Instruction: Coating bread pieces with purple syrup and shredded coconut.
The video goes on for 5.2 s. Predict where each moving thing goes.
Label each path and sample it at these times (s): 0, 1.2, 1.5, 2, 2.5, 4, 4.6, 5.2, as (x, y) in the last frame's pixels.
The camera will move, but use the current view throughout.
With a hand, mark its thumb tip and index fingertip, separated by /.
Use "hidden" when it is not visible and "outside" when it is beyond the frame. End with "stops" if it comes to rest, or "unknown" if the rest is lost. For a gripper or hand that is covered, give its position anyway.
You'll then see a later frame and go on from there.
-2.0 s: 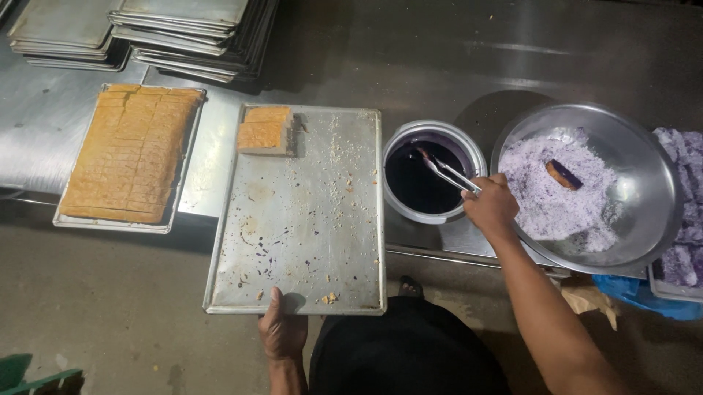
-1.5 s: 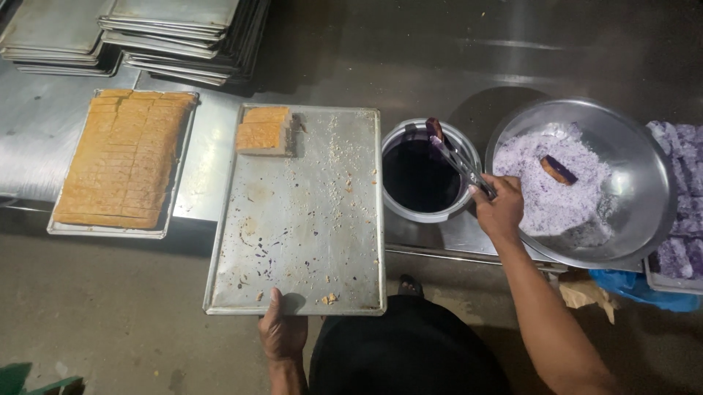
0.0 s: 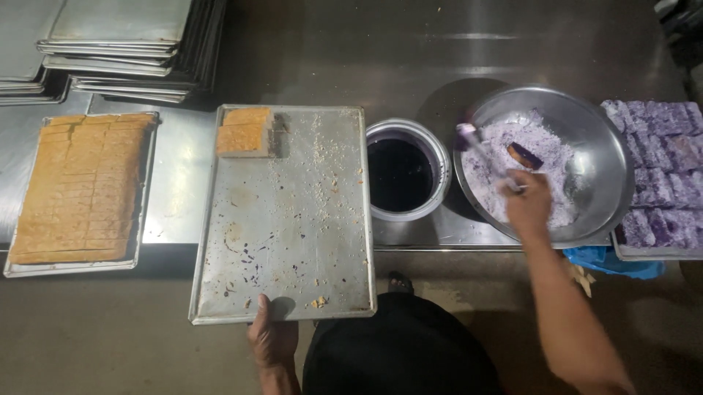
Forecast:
crumb-covered metal baking tray: (287, 212) (311, 214) (313, 216) (316, 219) (290, 220) (267, 222) stops
metal tongs: (491, 160) (325, 136) (329, 139) (326, 134) (434, 128) (415, 177) stops
bread slice: (464, 137) (500, 156) stops
bread slice: (243, 149) (278, 131) (283, 134) (292, 133) (385, 112) hidden hidden (384, 155)
bread slice: hidden hidden hidden hidden (252, 140) (219, 154) stops
left hand: (259, 296)/(271, 278) (279, 291)/(284, 267) (281, 291)/(288, 267) (286, 293)/(289, 265) (264, 302)/(270, 283) (244, 312)/(248, 285) stops
right hand: (498, 187)/(505, 174) (347, 156)/(352, 131) (351, 154)/(357, 132) (348, 146)/(359, 133) (448, 148)/(458, 136) (421, 189)/(430, 182) (422, 191)/(431, 184) (429, 190)/(439, 180)

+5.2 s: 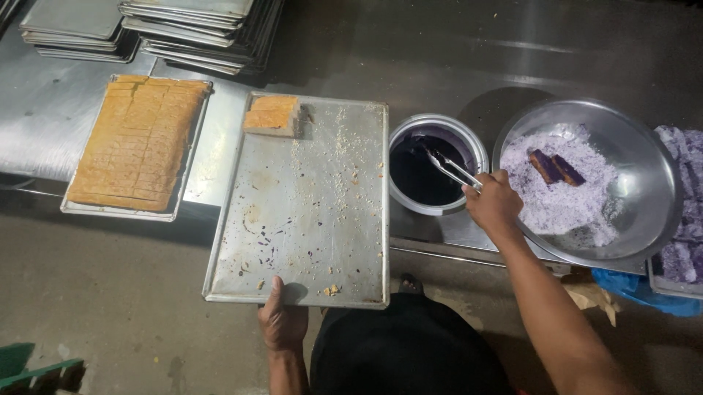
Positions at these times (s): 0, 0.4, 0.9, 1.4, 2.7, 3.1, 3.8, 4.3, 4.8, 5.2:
crumb-covered metal baking tray: (303, 199) (306, 197) (311, 198) (312, 193) (322, 191) (327, 190) (342, 196) (345, 199) (347, 200) (352, 201)
metal tongs: (456, 172) (467, 166) (472, 164) (462, 172) (559, 184) (517, 144) (369, 114) (370, 111) (368, 112) (369, 105)
bread slice: (424, 150) (440, 132) (447, 122) (436, 141) (537, 147) (518, 168) stops
bread slice: (268, 129) (273, 128) (279, 127) (279, 121) (292, 118) (300, 115) (325, 104) (334, 105) (336, 107) (343, 104)
left hand: (273, 280)/(278, 257) (274, 279)/(282, 259) (279, 278)/(284, 255) (277, 274)/(292, 257) (285, 268)/(294, 249) (291, 267)/(299, 251) (309, 265)/(317, 245) (313, 263)/(317, 240) stops
right hand: (465, 190)/(476, 181) (473, 190)/(485, 182) (476, 186)/(491, 176) (470, 195)/(486, 184) (554, 205)/(574, 199) (525, 176)/(545, 161) (390, 132)/(397, 109) (390, 128)/(400, 112) (387, 122)/(397, 108) (388, 116)/(400, 108)

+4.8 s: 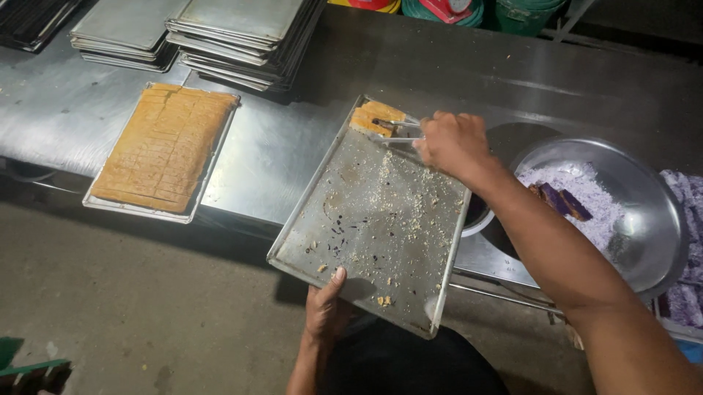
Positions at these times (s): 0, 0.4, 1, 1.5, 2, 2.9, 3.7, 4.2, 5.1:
crumb-covered metal baking tray: (375, 214) (379, 215) (343, 213) (317, 208) (320, 210) (324, 208) (325, 207) (332, 205) (334, 209)
metal tongs: (401, 133) (403, 127) (496, 147) (464, 193) (462, 194) (464, 193) (478, 190) (485, 187) (479, 195)
bread slice: (371, 126) (378, 124) (452, 132) (443, 184) (440, 182) (436, 178) (454, 169) (464, 162) (455, 176)
bread slice: hidden hidden (327, 128) (292, 128) (297, 130) (302, 127) (304, 128) (314, 125) (314, 126)
left hand: (339, 271)/(342, 251) (342, 273)/(342, 251) (308, 284)/(309, 267) (286, 284)/(287, 262) (288, 283)/(291, 261) (292, 282)/(293, 259) (292, 280)/(296, 259) stops
right hand: (418, 144)/(428, 132) (420, 138)/(431, 132) (503, 165)/(511, 158) (474, 207)/(483, 209) (472, 209)/(482, 210) (475, 209)/(484, 205) (489, 210)/(498, 202) (498, 209)/(510, 200) (493, 216)/(502, 208)

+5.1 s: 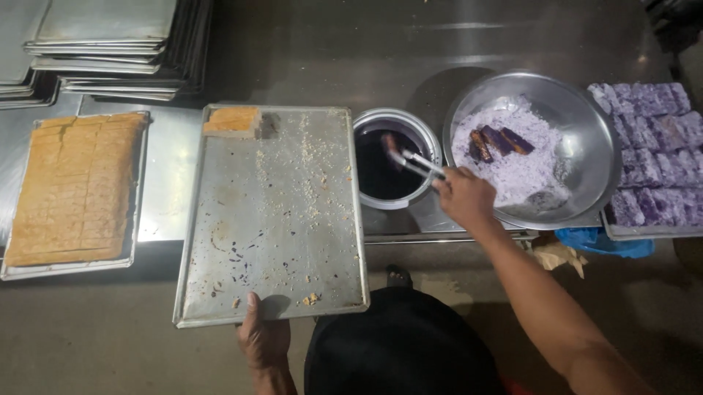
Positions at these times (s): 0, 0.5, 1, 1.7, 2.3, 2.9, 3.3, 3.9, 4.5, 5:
crumb-covered metal baking tray: (275, 213) (277, 211) (280, 208) (292, 212) (295, 213) (297, 215) (297, 216) (246, 215) (254, 217) (254, 218)
metal tongs: (420, 165) (547, 133) (531, 122) (307, 114) (300, 108) (309, 112) (329, 108) (414, 157) (404, 170) (402, 171)
bread slice: (392, 150) (522, 112) (522, 141) stops
bread slice: (228, 129) (236, 126) (238, 124) (258, 110) (263, 112) (271, 113) (287, 114) (385, 150) (386, 166) hidden
left hand: (249, 296)/(252, 275) (246, 295)/(259, 282) (253, 299)/(257, 284) (271, 292)/(272, 268) (271, 290)/(273, 266) (271, 290)/(272, 262) (271, 291)/(274, 266) (232, 303)/(238, 281) stops
right hand: (436, 183)/(444, 172) (554, 153)/(571, 151) (540, 145)/(559, 137) (327, 130)/(332, 108) (324, 120)/(335, 105) (332, 123)/(343, 107) (349, 120)/(354, 107) (429, 169)/(436, 159) (412, 182)/(421, 178) (412, 183)/(421, 179)

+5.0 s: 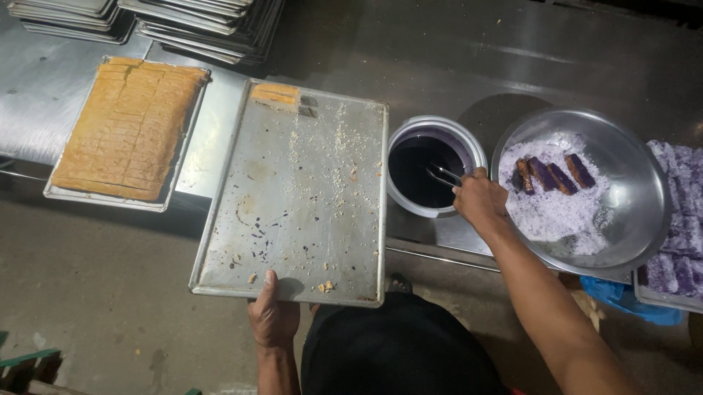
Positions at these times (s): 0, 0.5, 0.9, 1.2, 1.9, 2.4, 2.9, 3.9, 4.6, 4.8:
crumb-covered metal baking tray: (299, 193) (298, 192) (299, 192) (297, 191) (307, 190) (309, 186) (316, 186) (344, 200) (346, 201) (328, 202)
metal tongs: (446, 177) (446, 177) (448, 175) (459, 172) (461, 167) (466, 173) (557, 198) (390, 109) (437, 109) (482, 131)
bread slice: hidden hidden hidden (436, 147) (439, 136) (442, 147) (524, 174) hidden (510, 186) (510, 186)
bread slice: (274, 99) (275, 98) (275, 98) (272, 99) (288, 98) (291, 93) (298, 93) (347, 93) (387, 89) (436, 105)
bread slice: (276, 89) (277, 88) (277, 88) (275, 89) (291, 89) (296, 85) (303, 85) (357, 83) (351, 87) (323, 94)
left hand: (267, 274)/(270, 250) (267, 273)/(268, 252) (267, 273)/(268, 249) (267, 272)/(270, 249) (275, 269)/(276, 246) (274, 265)/(281, 247) (279, 264)/(286, 243) (305, 271)/(308, 248) (307, 271)/(308, 249) (293, 274)/(297, 256)
right hand: (454, 190)/(464, 188) (453, 191)/(463, 189) (458, 191)/(467, 185) (466, 194)/(478, 184) (469, 190)/(484, 179) (476, 195)/(490, 185) (564, 212)/(580, 206) (410, 128)/(419, 106) (452, 132)/(460, 119) (491, 153)/(501, 141)

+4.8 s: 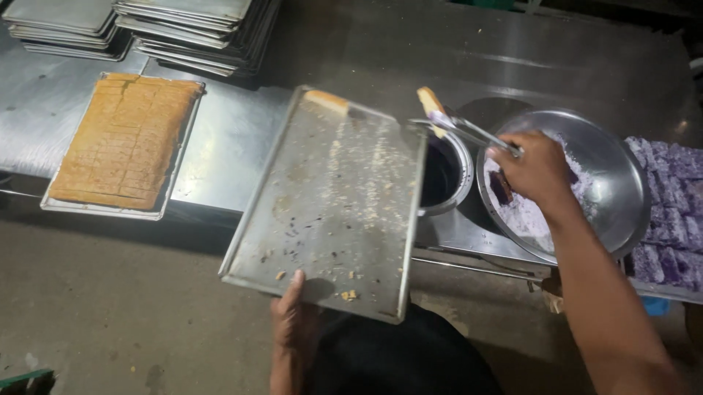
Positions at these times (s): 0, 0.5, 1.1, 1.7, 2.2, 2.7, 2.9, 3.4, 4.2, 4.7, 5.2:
crumb-covered metal baking tray: (332, 204) (290, 202) (294, 200) (294, 197) (297, 196) (296, 193) (298, 193) (308, 191) (313, 188) (316, 188) (321, 187)
metal tongs: (477, 134) (448, 172) (448, 176) (446, 176) (446, 176) (450, 173) (456, 171) (456, 173) (467, 176) (459, 192) (600, 219)
bread slice: (433, 111) (427, 161) (434, 170) hidden hidden (427, 153) (434, 145) (433, 141) (448, 145) (433, 166) (589, 186)
bread slice: (326, 102) (265, 103) (271, 105) (272, 101) (275, 101) (275, 98) (278, 98) (290, 95) (299, 90) (307, 89) (312, 88)
left hand: (300, 274)/(302, 258) (262, 280)/(277, 270) (268, 277)/(266, 255) (267, 276)/(270, 257) (269, 274)/(269, 254) (269, 271)/(269, 251) (270, 270)/(272, 249) (275, 265)/(281, 245) (278, 261)/(283, 244) (280, 258)/(284, 239) (284, 257)/(288, 239)
right hand: (486, 154)/(496, 143) (457, 187)/(467, 183) (453, 188)/(463, 185) (452, 190)/(464, 187) (454, 190)/(464, 188) (459, 193)/(467, 186) (464, 193)/(474, 184) (467, 195)/(480, 184) (475, 200)/(487, 191) (469, 209)/(480, 199) (598, 232)/(618, 232)

